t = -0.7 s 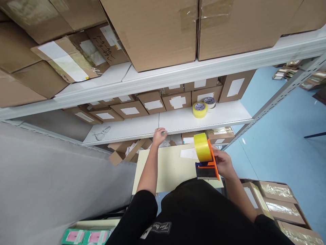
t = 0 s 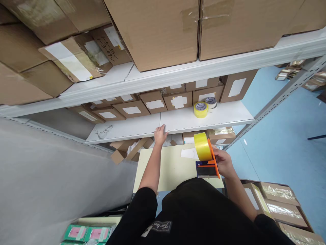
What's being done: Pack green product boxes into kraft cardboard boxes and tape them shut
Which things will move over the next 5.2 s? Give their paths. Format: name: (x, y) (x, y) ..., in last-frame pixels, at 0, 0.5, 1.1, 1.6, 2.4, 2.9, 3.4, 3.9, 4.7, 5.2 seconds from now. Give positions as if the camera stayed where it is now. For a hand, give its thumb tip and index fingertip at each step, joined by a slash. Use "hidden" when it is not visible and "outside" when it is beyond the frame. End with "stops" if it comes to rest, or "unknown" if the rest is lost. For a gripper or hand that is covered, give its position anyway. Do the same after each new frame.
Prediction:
orange and blue tape dispenser with yellow tape roll: (206, 157) (206, 162) (208, 167) (206, 170) (206, 170) (207, 171) (207, 170) (205, 165) (206, 163) (207, 161)
left hand: (167, 133)/(165, 125) (196, 157)/(198, 146) (199, 165)/(198, 151) (200, 172)/(201, 157) (199, 176)/(198, 168) (202, 181)/(193, 164) (202, 174)/(197, 153) (197, 160)/(194, 146) (198, 161)/(196, 151) (197, 155)/(196, 146)
right hand: (204, 165)/(207, 159) (203, 168)/(205, 162) (206, 174)/(207, 168) (202, 176)/(203, 169) (204, 173)/(203, 169) (205, 175)/(203, 170) (204, 174)/(204, 168) (203, 171)/(201, 166) (204, 167)/(204, 165) (206, 168)/(205, 164)

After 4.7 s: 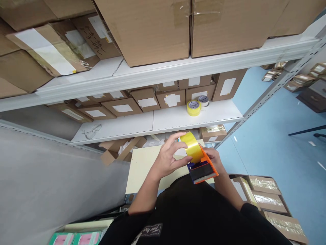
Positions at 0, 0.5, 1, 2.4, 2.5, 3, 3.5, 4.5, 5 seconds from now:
left hand: (190, 158)/(188, 149) (190, 152)/(188, 144) (192, 162)/(185, 142) (190, 163)/(183, 154) (190, 163)/(186, 152) (191, 163)/(185, 152) (191, 161)/(185, 149) (177, 158)/(182, 159) (177, 159)/(181, 161)

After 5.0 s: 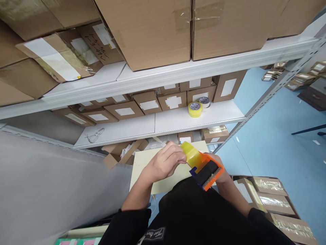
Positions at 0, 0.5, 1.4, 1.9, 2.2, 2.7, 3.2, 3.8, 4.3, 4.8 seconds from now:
orange and blue tape dispenser with yellow tape roll: (201, 165) (201, 160) (195, 162) (193, 161) (197, 161) (197, 162) (192, 162) (192, 164) (192, 159) (189, 162)
left hand: (182, 160)/(186, 163) (181, 158)/(182, 159) (179, 157)/(185, 157) (176, 156)/(185, 156) (178, 155)/(184, 156) (177, 157)/(181, 159) (176, 155)/(180, 156) (172, 147)/(177, 145) (168, 144)/(174, 143) (174, 150)/(171, 155)
right hand: (205, 179)/(199, 167) (200, 170)/(197, 162) (198, 172)/(195, 164) (196, 172)/(195, 164) (200, 173)/(197, 162) (198, 173)/(195, 163) (196, 175)/(194, 164) (193, 176)/(193, 165) (196, 170)/(191, 159) (194, 170)/(190, 162)

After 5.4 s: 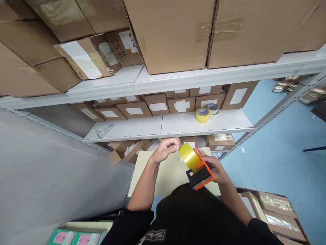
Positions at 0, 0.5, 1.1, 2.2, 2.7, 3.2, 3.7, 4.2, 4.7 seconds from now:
orange and blue tape dispenser with yellow tape roll: (196, 167) (198, 172) (210, 161) (200, 158) (196, 158) (195, 162) (194, 157) (191, 151) (189, 149)
left hand: (181, 145)/(175, 151) (180, 155)/(169, 156) (174, 140)/(168, 150) (180, 138)/(179, 146) (184, 142)/(187, 136) (184, 145)/(185, 140) (181, 146)/(180, 141) (180, 141)/(177, 139) (176, 137)/(180, 142)
right hand: (199, 174)/(196, 166) (202, 179)/(195, 168) (211, 169)/(208, 161) (202, 167)/(201, 160) (199, 166)/(198, 161) (198, 170)/(198, 164) (196, 166)/(195, 160) (192, 163)/(194, 155) (189, 162)/(190, 154)

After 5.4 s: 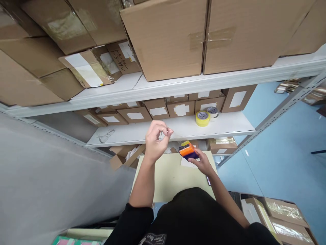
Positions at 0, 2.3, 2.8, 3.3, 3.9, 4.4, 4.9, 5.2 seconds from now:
orange and blue tape dispenser with yellow tape roll: (188, 150) (204, 166) (201, 163) (199, 163) (196, 169) stops
left hand: (170, 131)/(166, 136) (183, 152)/(184, 142) (182, 148)/(184, 140) (182, 149)/(186, 147) (182, 152)/(183, 153) (181, 154)/(183, 157) (180, 155)/(183, 160) (184, 154)/(182, 153)

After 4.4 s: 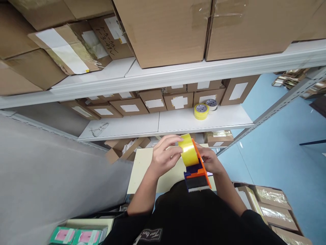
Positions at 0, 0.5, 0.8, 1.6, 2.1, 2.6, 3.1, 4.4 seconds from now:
orange and blue tape dispenser with yellow tape roll: (194, 163) (194, 164) (195, 165) (199, 168) (197, 172) (198, 173) (199, 174) (189, 152)
left hand: (179, 150)/(182, 153) (179, 151)/(181, 157) (183, 150)/(181, 149) (182, 157)/(183, 162) (184, 154)/(184, 154) (180, 157)/(183, 162) (176, 143)/(182, 137) (177, 132)/(173, 134)
right hand: (193, 168)/(193, 164) (192, 167)/(192, 164) (194, 169)/(195, 166) (197, 171)/(196, 166) (197, 173)/(194, 170) (199, 175)/(196, 171) (198, 173)/(196, 172) (190, 157)/(191, 154)

